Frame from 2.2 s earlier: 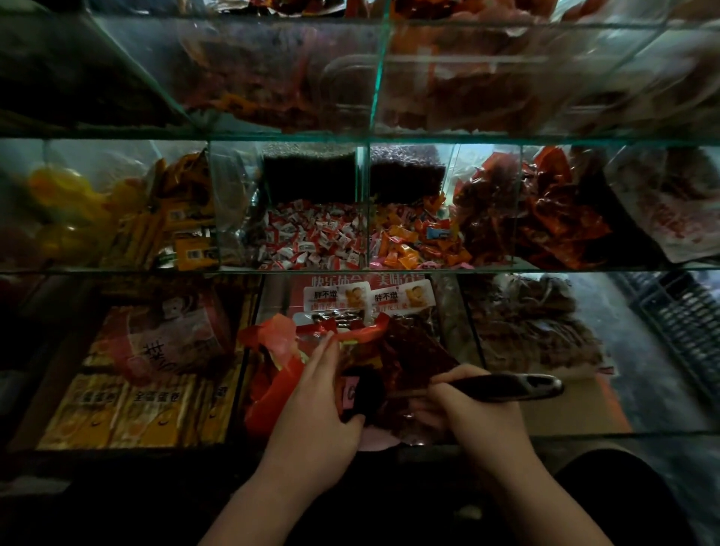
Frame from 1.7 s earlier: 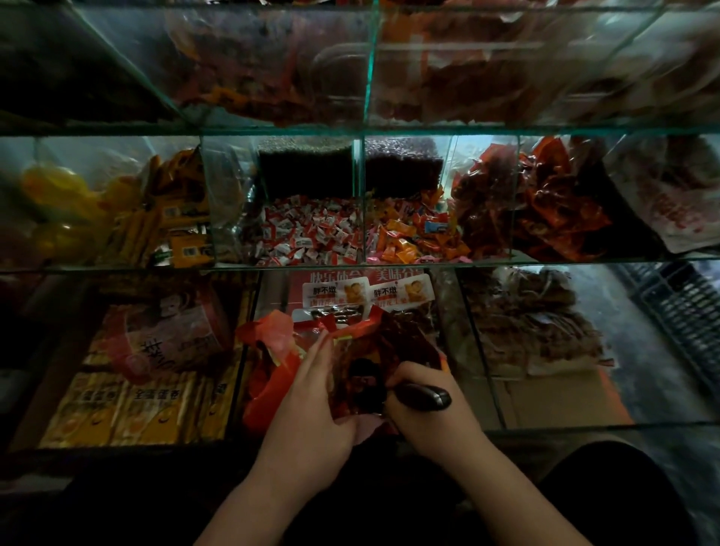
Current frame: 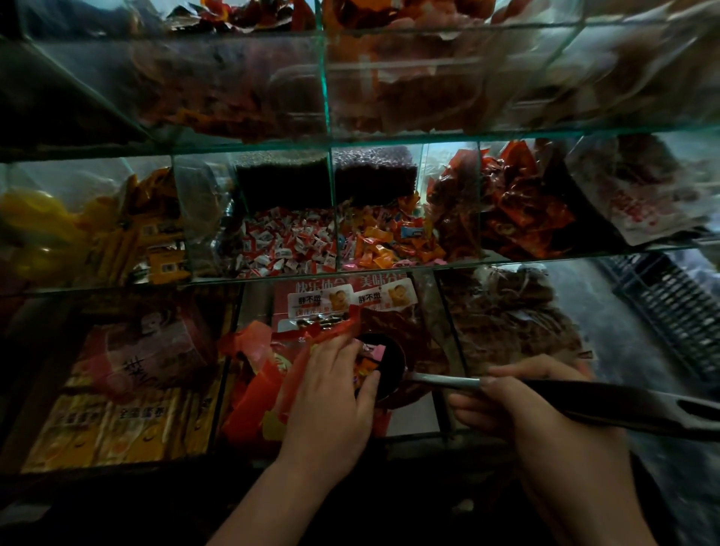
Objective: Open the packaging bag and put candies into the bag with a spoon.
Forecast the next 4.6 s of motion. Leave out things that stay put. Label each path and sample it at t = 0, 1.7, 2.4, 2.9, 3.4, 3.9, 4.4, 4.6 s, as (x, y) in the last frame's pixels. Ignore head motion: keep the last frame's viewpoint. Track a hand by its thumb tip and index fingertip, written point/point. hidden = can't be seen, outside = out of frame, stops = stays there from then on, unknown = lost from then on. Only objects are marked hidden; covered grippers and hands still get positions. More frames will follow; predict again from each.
black-handled metal ladle: (495, 386) (466, 396) (384, 376) (429, 379) (477, 372) (498, 376) (518, 283) (483, 238)
red plastic candy bag: (338, 388) (333, 377) (317, 371) (326, 371) (325, 377) (346, 374) stops
scoop of yellow wrapped candies: hidden hidden hidden (328, 394) (356, 366) (370, 344) (406, 237) (400, 203)
left hand: (375, 365)/(359, 332) (319, 364)/(318, 345) (325, 397)/(302, 326) (332, 410)/(301, 327) (363, 383)/(348, 327) (375, 346)/(369, 313) (413, 242)/(399, 207) (395, 236)/(377, 203)
right hand: (462, 378)/(465, 373) (436, 405)/(431, 429) (373, 388)/(363, 380) (407, 387)/(398, 381) (462, 357)/(455, 351) (472, 380)/(475, 397) (499, 279)/(496, 265) (459, 234)/(461, 222)

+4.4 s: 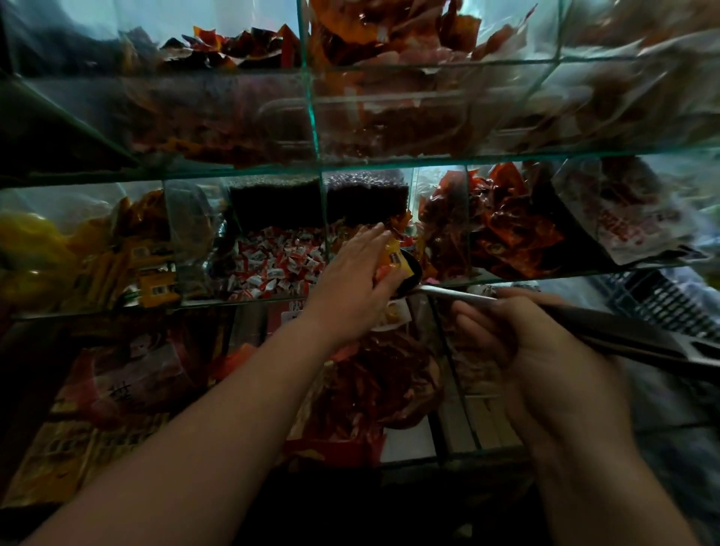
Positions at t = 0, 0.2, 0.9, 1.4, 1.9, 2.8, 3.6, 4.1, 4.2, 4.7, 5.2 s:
black-handled metal ladle: (506, 306) (471, 262) (476, 323) (406, 406) (381, 413) (456, 402) (489, 385) (489, 283) (479, 258) (447, 286) (449, 376)
red plastic candy bag: (338, 396) (338, 396) (338, 396) (311, 404) (308, 400) (318, 398) (334, 399) (334, 399) (334, 399) (334, 399) (321, 403)
scoop of yellow wrapped candies: (395, 260) (388, 227) hidden hidden hidden hidden hidden hidden hidden hidden hidden
scoop of orange wrapped candies: hidden hidden hidden hidden hidden (312, 415) (361, 356) (379, 260) (384, 237) hidden hidden
left hand: (402, 264)/(389, 229) (384, 258)/(367, 225) (341, 346)/(343, 336) (331, 424)/(290, 350) (338, 434)/(284, 352) (349, 429)/(299, 352) (375, 354)/(356, 314) (370, 263)/(350, 233) (359, 270)/(337, 240) (345, 326)/(344, 312) (318, 401)/(317, 355)
right hand: (487, 302)/(483, 288) (447, 257)/(448, 246) (424, 311)/(414, 319) (377, 395)/(369, 392) (358, 409)/(358, 420) (460, 371)/(459, 393) (464, 390)/(468, 380) (486, 273)/(479, 273) (472, 242)/(466, 239) (434, 296)/(412, 289) (420, 371)/(415, 372)

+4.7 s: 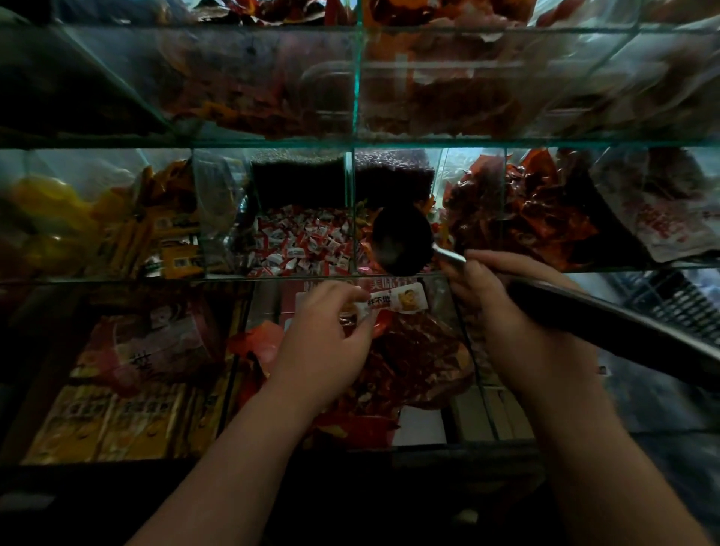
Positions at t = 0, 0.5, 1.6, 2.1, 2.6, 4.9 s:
black-handled metal ladle: (489, 274) (484, 367) (407, 381) (431, 373) (470, 399) (483, 394)
red plastic candy bag: (358, 381) (346, 385) (343, 377) (347, 381) stops
left hand: (374, 310)/(373, 295) (341, 383)/(341, 338) (355, 415)/(330, 332) (360, 414)/(333, 331) (360, 412)/(328, 326) (356, 399)/(357, 354)
right hand: (472, 284)/(451, 275) (452, 359)/(448, 360) (391, 365)/(385, 377) (409, 354)/(402, 367) (490, 365)/(469, 387) (454, 388)/(441, 410)

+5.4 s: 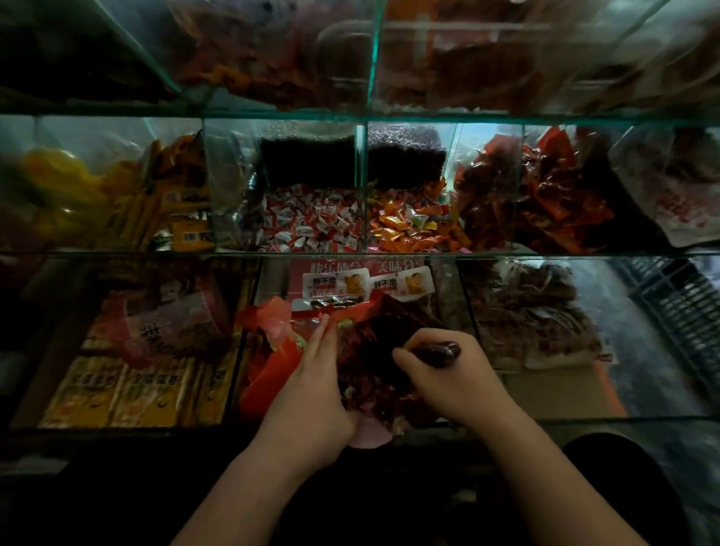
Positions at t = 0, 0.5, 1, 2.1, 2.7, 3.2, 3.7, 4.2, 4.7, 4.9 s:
black-handled metal ladle: (416, 353) (437, 357) (479, 383) (591, 384) (612, 275) (489, 228) (552, 353) (414, 360) (413, 365) (402, 383)
red plastic candy bag: (349, 358) (348, 359) (355, 360) (400, 355) (400, 355) (400, 355) (358, 365) (353, 361) (342, 357) (342, 357)
scoop of pink and blue wrapped candies: hidden hidden (352, 376) (413, 344) (458, 214) (430, 216) hidden hidden hidden hidden
left hand: (374, 405)/(342, 306) (384, 400)/(346, 309) (384, 404)/(334, 309) (424, 340)/(410, 292) (456, 208)/(447, 174) (408, 230)/(399, 200) (332, 363)/(352, 345) (362, 410)/(330, 307) (387, 412)/(317, 309) (384, 406)/(313, 310)
right hand: (396, 347)/(400, 360) (410, 337)/(409, 353) (489, 354)/(486, 372) (607, 357)/(614, 387) (610, 236)/(614, 252) (478, 235)/(473, 229) (575, 381)/(545, 363) (396, 365)/(398, 369) (392, 356)/(391, 368) (381, 388)/(385, 391)

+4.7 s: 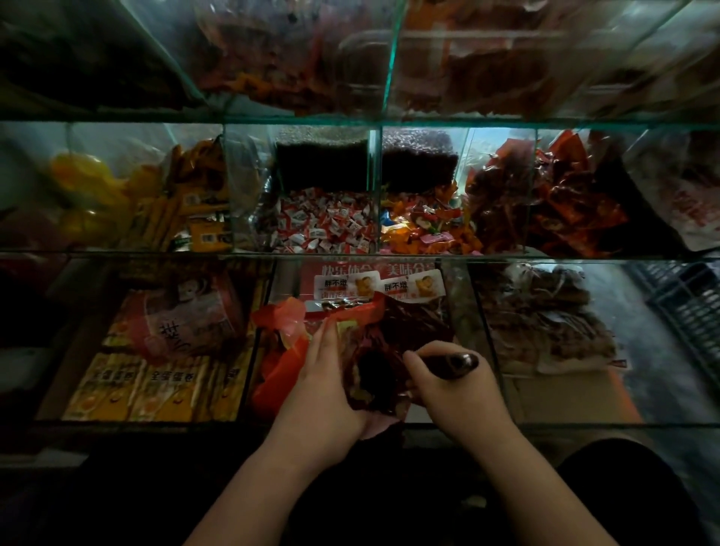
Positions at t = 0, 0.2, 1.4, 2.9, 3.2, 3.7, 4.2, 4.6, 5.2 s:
black-handled metal ladle: (425, 365) (415, 382) (456, 367) (584, 363) (603, 294) (491, 211) (526, 263) (531, 391) (430, 364)
red plastic candy bag: (356, 355) (356, 354) (364, 354) (401, 354) (401, 354) (401, 354) (401, 354) (369, 361) (353, 359)
scoop of multicolored wrapped candies: hidden hidden (360, 383) hidden hidden (436, 203) hidden hidden hidden
left hand: (399, 410)/(331, 308) (396, 404)/(327, 309) (401, 419)/(329, 314) (428, 313)/(425, 276) (460, 240)/(461, 211) (439, 237)/(421, 186) (379, 319)/(378, 308) (369, 383)/(342, 299) (396, 412)/(339, 305)
right hand: (404, 355)/(403, 367) (394, 387)/(397, 390) (447, 346)/(447, 356) (569, 361)/(590, 356) (592, 285)/(601, 274) (485, 208)/(480, 206) (497, 263)/(484, 264) (522, 394)/(531, 421) (413, 355)/(411, 368)

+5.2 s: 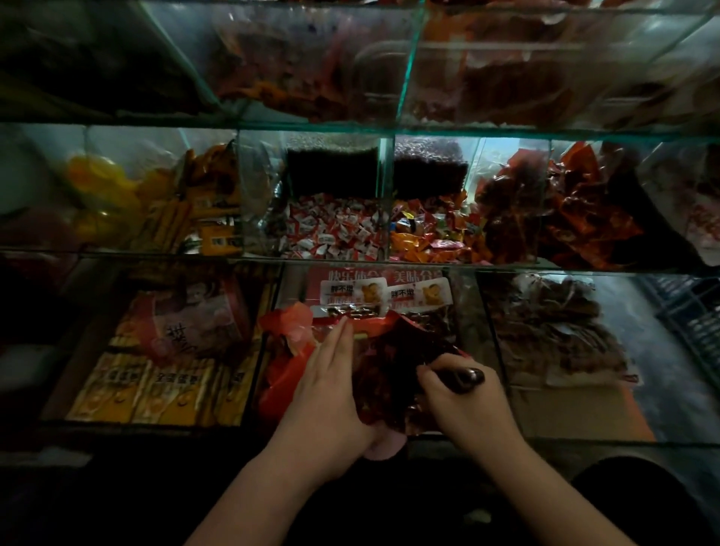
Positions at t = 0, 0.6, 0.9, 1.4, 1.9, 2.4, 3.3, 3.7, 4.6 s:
black-handled metal ladle: (439, 376) (475, 403) (495, 410) (539, 416) (569, 414) (642, 313) (567, 372) (533, 398) (460, 388)
red plastic candy bag: (362, 369) (373, 368) (375, 367) (382, 373) (413, 375) (413, 375) (406, 367) (390, 365) (375, 367)
scoop of red-orange wrapped candies: hidden (368, 388) (368, 384) (396, 365) (448, 310) (511, 244) hidden hidden hidden
left hand: (404, 424)/(348, 313) (400, 420)/(349, 315) (392, 414)/(343, 309) (409, 378)/(392, 319) (413, 360)/(413, 319) (470, 244)/(482, 213) (389, 363)/(385, 331) (392, 396)/(357, 298) (400, 416)/(346, 314)
right hand: (421, 366)/(419, 380) (478, 377)/(464, 389) (504, 382)/(494, 399) (558, 396)/(554, 413) (559, 421)/(566, 408) (628, 300)/(654, 299) unknown

